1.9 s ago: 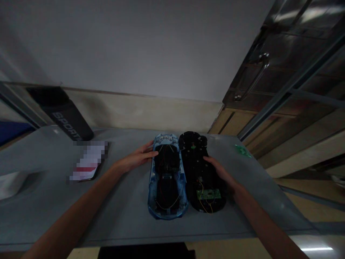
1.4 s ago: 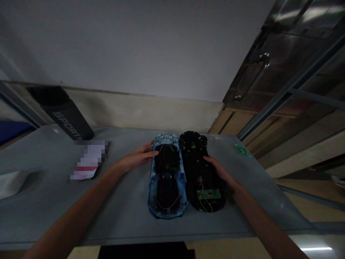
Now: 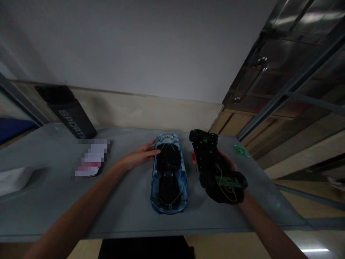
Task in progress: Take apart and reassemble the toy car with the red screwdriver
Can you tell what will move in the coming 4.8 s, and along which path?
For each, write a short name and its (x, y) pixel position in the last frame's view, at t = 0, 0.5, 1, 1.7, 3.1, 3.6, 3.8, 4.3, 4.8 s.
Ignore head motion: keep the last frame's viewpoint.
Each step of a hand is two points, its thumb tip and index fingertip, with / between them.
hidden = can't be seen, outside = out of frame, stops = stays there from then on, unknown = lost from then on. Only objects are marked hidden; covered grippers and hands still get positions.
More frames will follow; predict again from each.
black toy car chassis: (215, 166) (210, 169) (194, 172) (172, 177) (169, 176) stops

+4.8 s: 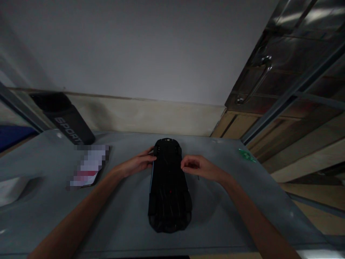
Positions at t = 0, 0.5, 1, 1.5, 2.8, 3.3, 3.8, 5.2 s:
right hand: (181, 170)/(182, 171) (195, 165)/(197, 168) (219, 178)/(218, 181) (221, 179)/(219, 182) (181, 170)/(180, 173) (155, 168)/(158, 168) (153, 169)/(155, 169) (155, 166)/(156, 167)

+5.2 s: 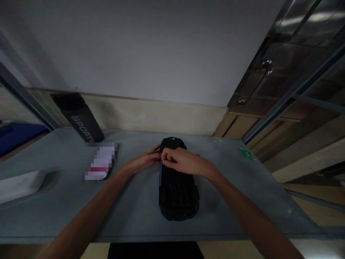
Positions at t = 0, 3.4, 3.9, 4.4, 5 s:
right hand: (163, 161)/(165, 162) (195, 150)/(192, 150) (192, 149)/(188, 151) (189, 151)/(186, 149) (192, 150)/(186, 146)

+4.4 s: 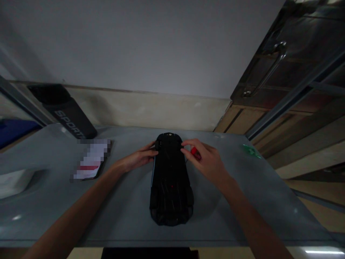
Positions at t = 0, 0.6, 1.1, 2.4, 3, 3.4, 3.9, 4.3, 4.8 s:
red screwdriver: (194, 152) (194, 150) (192, 151) (190, 155) (192, 151) (192, 150) (192, 150) (193, 152) (172, 155)
right hand: (183, 149)/(181, 147) (187, 148)/(181, 144) (187, 150)/(178, 146) (190, 148)/(180, 148) (187, 150)/(177, 146) (187, 150)/(178, 148) (188, 149)/(180, 148) (188, 152)/(182, 150) (169, 150)/(171, 154)

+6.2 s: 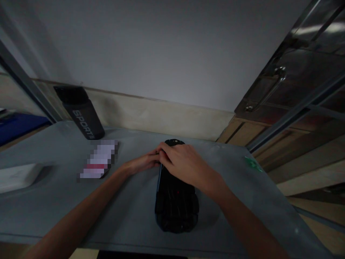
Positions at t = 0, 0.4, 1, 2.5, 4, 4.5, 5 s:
red screwdriver: hidden hidden hidden (164, 156) (166, 152) (202, 165) (195, 177)
left hand: (165, 158)/(166, 157) (164, 159)/(165, 158) (164, 160)/(164, 159) (163, 160)/(165, 157) (165, 158)/(168, 154) (165, 160)/(170, 147) (165, 158)/(168, 145)
right hand: (161, 155)/(160, 154) (158, 157)/(156, 156) (159, 159)/(156, 159) (160, 158)/(157, 155) (159, 153)/(159, 154) (195, 147)/(202, 159) (189, 157)/(188, 158)

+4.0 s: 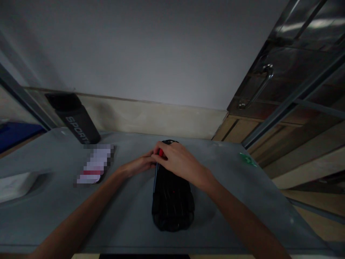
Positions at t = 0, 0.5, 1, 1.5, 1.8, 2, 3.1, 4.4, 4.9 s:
red screwdriver: (161, 153) (197, 164) (191, 176) stops
left hand: (160, 159)/(164, 154) (161, 161)/(165, 148) (161, 159)/(164, 146) (153, 154)/(156, 157) (155, 155)/(158, 159) stops
right hand: (153, 155)/(154, 155) (190, 147)/(197, 158) (185, 157)/(184, 158) stops

